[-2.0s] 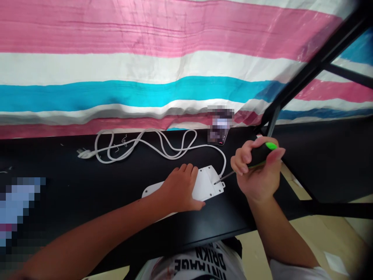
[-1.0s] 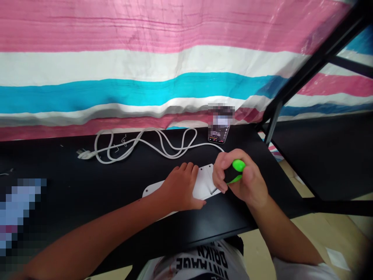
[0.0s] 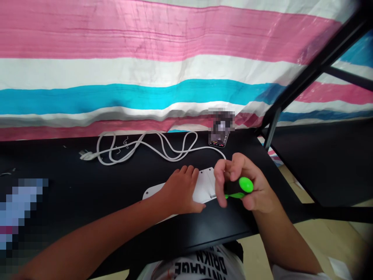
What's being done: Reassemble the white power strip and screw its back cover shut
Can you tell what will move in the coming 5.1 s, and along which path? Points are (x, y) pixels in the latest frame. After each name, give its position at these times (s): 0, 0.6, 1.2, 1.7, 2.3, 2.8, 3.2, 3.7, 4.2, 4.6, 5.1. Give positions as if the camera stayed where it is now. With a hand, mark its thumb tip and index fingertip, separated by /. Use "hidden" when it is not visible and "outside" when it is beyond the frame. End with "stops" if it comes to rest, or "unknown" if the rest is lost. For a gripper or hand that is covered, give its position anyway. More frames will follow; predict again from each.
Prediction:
right hand: (246, 209)/(235, 183) (260, 191)/(228, 175) (255, 181)/(226, 179) (257, 199)/(236, 186) (258, 207)/(240, 178) (257, 201)/(235, 175) (254, 210)/(237, 180) (256, 199)/(231, 179) (257, 197)/(229, 186) (248, 214)/(226, 195) (241, 209)/(224, 189)

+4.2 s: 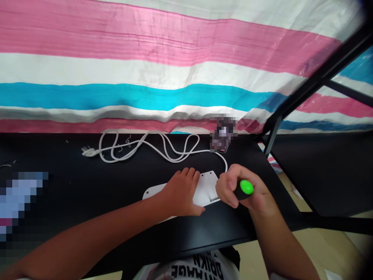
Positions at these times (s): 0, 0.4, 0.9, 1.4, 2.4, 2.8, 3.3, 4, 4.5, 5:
green and black screwdriver: (237, 191) (235, 197) (233, 196) (252, 185) (250, 179) (253, 191) (251, 188) (244, 189) (254, 188) (252, 184)
right hand: (259, 201)/(232, 189) (251, 217)/(228, 198) (244, 212)/(227, 191) (290, 180)/(260, 177) (275, 163)/(252, 175) (277, 208)/(254, 184) (270, 207)/(248, 182) (264, 194)/(245, 183) (270, 208)/(256, 185) (270, 198)/(253, 178)

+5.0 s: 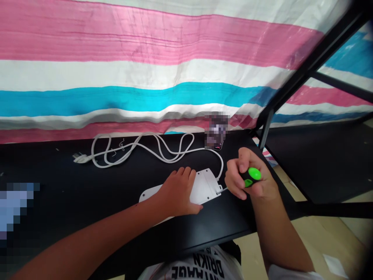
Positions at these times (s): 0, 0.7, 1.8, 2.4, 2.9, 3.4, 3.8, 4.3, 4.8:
green and black screwdriver: (244, 179) (241, 172) (237, 180) (243, 190) (243, 187) (240, 187) (236, 185) (242, 184) (242, 156)
right hand: (261, 191)/(245, 173) (265, 171)/(236, 169) (261, 177)/(236, 179) (265, 205)/(246, 185) (261, 207)/(245, 183) (258, 203)/(235, 189) (239, 205)/(230, 181) (262, 203)/(242, 174) (240, 134)/(243, 137)

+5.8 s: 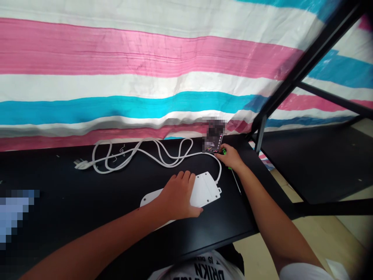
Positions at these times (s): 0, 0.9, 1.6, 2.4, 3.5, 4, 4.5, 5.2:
green and black screwdriver: (231, 167) (224, 158) (222, 154) (227, 157) (233, 155) (233, 154) (236, 154) (224, 160)
smartphone: (214, 136) (208, 130) stops
left hand: (198, 210)/(194, 183) (199, 211)/(194, 183) (199, 211)/(194, 183) (198, 210)/(193, 182) (159, 225)/(170, 191) (157, 223)/(170, 191) (157, 222)/(170, 188) (162, 223)/(172, 188)
right hand: (216, 154)/(220, 153) (210, 147)/(213, 143) (213, 135)/(214, 140) (217, 142)/(218, 141) (237, 134)/(235, 140) (240, 133)/(238, 140) (249, 131)/(245, 140) (248, 135)/(238, 146)

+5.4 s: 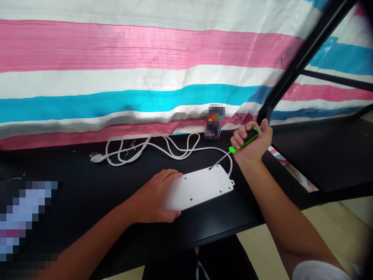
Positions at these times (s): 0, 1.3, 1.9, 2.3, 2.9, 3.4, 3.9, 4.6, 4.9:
green and black screwdriver: (236, 147) (216, 148) (217, 149) (220, 153) (211, 157) (196, 159) (186, 155) (197, 157) (191, 156)
left hand: (174, 212)/(183, 177) (176, 215)/(183, 178) (176, 218)/(186, 180) (182, 220)/(188, 180) (183, 219)/(190, 179) (182, 219)/(191, 180) (182, 216)/(190, 181) (181, 213)/(190, 179) (179, 213)/(189, 181)
right hand: (262, 116)/(249, 131) (225, 132)/(217, 131) (232, 132)/(219, 134) (254, 129)/(233, 138) (237, 136)/(220, 141) (204, 151)/(197, 147) (181, 148)/(179, 142) (179, 157)/(192, 144) (191, 146)/(185, 146)

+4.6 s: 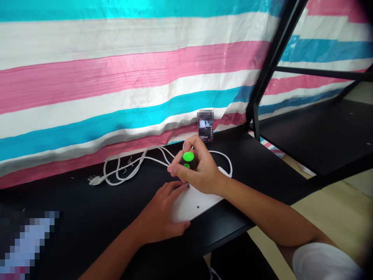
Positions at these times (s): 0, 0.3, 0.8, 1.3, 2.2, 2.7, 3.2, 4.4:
right hand: (170, 168)/(182, 153) (179, 156)/(176, 156) (177, 155)/(184, 148) (176, 162)/(187, 151) (174, 162)/(178, 156) (177, 157)/(188, 148) (177, 157)/(186, 149) (181, 152)/(169, 156)

